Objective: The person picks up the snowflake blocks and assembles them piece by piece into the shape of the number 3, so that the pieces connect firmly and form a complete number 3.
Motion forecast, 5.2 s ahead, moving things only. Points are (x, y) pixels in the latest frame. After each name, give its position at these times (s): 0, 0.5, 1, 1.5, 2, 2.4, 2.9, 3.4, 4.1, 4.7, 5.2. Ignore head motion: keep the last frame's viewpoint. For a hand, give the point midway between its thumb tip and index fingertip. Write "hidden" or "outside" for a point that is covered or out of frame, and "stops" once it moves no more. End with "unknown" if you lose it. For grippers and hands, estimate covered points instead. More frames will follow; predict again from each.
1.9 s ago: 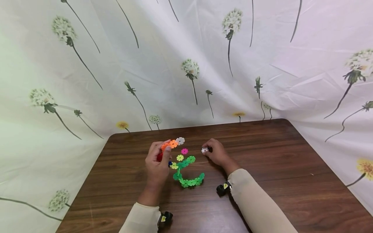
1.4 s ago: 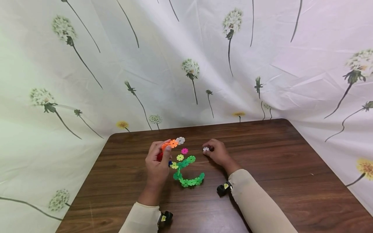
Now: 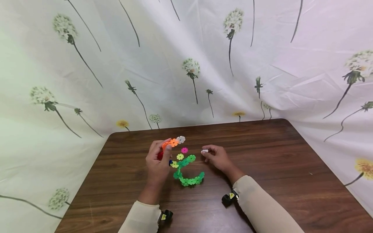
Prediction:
white snowflake block: (205, 151) (204, 151) (200, 154) (198, 155) (198, 156) (198, 156) (199, 156) (201, 153) (201, 150) stops
curved green snowflake block chain: (188, 182) (188, 182) (188, 182) (188, 182) (188, 182) (189, 183) (190, 183) (195, 180) (190, 174) stops
right hand: (195, 151) (194, 150) (191, 153) (189, 154) (189, 155) (190, 156) (187, 159) (190, 155) (190, 151) stops

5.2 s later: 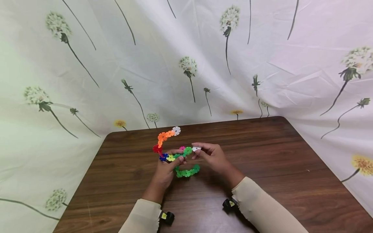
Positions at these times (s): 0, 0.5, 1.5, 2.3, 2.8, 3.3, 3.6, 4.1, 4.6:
right hand: (187, 148) (185, 148) (183, 153) (184, 150) (183, 151) (183, 153) (183, 153) (185, 149) (178, 151)

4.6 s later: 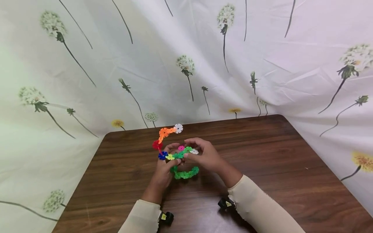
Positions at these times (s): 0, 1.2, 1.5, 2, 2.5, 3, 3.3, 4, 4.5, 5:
orange, red and blue snowflake block chain: (163, 135) (171, 138) (176, 138) (181, 139) (180, 135) (183, 134) (183, 134) (186, 134) (192, 127) (199, 127)
curved green snowflake block chain: (185, 175) (186, 170) (186, 169) (187, 168) (189, 171) (194, 183) stops
right hand: (177, 149) (168, 155) (168, 154) (170, 153) (170, 155) (170, 152) (170, 153) (171, 152) (173, 145) (179, 144)

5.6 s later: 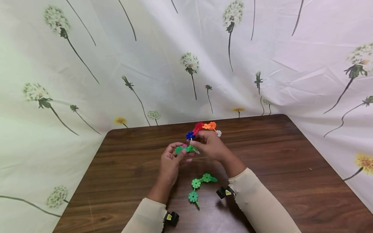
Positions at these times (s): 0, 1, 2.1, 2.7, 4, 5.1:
orange, red and blue snowflake block chain: (204, 126) (202, 128) (198, 129) (197, 130) (212, 134) (208, 131)
curved green snowflake block chain: (196, 183) (196, 183) (196, 183) (196, 183) (203, 181) (188, 170)
short green snowflake block chain: (184, 150) (184, 151) (184, 152) (183, 153) (192, 151) (190, 150)
left hand: (177, 147) (180, 151) (180, 152) (179, 151) (191, 193) (174, 152)
right hand: (183, 141) (182, 145) (181, 148) (180, 150) (187, 152) (184, 149)

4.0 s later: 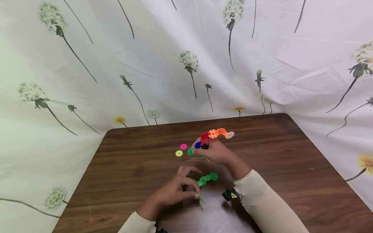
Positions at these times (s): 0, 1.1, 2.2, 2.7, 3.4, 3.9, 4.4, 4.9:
orange, red and blue snowflake block chain: (212, 134) (208, 131) (206, 132) (207, 131) (206, 130) (204, 131) (202, 131) (200, 132)
curved green snowflake block chain: (203, 181) (188, 170) (193, 171) (195, 171) (195, 171) (194, 171) stops
left hand: (191, 194) (174, 152) (180, 153) (182, 156) stops

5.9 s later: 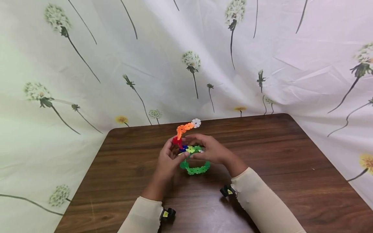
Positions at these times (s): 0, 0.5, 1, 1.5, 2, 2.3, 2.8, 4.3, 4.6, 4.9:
white snowflake block: (201, 150) (198, 147) (196, 147) (192, 149) (189, 148) (190, 150) (187, 148) stops
orange, red and blue snowflake block chain: (180, 131) (173, 131) (170, 132) (167, 135) (163, 134) (162, 135) (161, 137) stops
curved green snowflake block chain: (195, 171) (192, 168) (191, 167) (188, 165) (185, 166) stops
short green snowflake block chain: (196, 149) (191, 147) (189, 147) (185, 149) (182, 150) (183, 150) (181, 148) stops
pink snowflake block: (185, 146) (185, 146) (185, 146) (185, 146) (185, 146) (185, 146) hidden (192, 147) (194, 145) (197, 136)
left hand: (177, 144) (172, 139) (168, 134) (163, 133) stops
right hand: (179, 148) (184, 147) (186, 147) (182, 148) (183, 149) (190, 141) (185, 142) (185, 146) (186, 145) (189, 134)

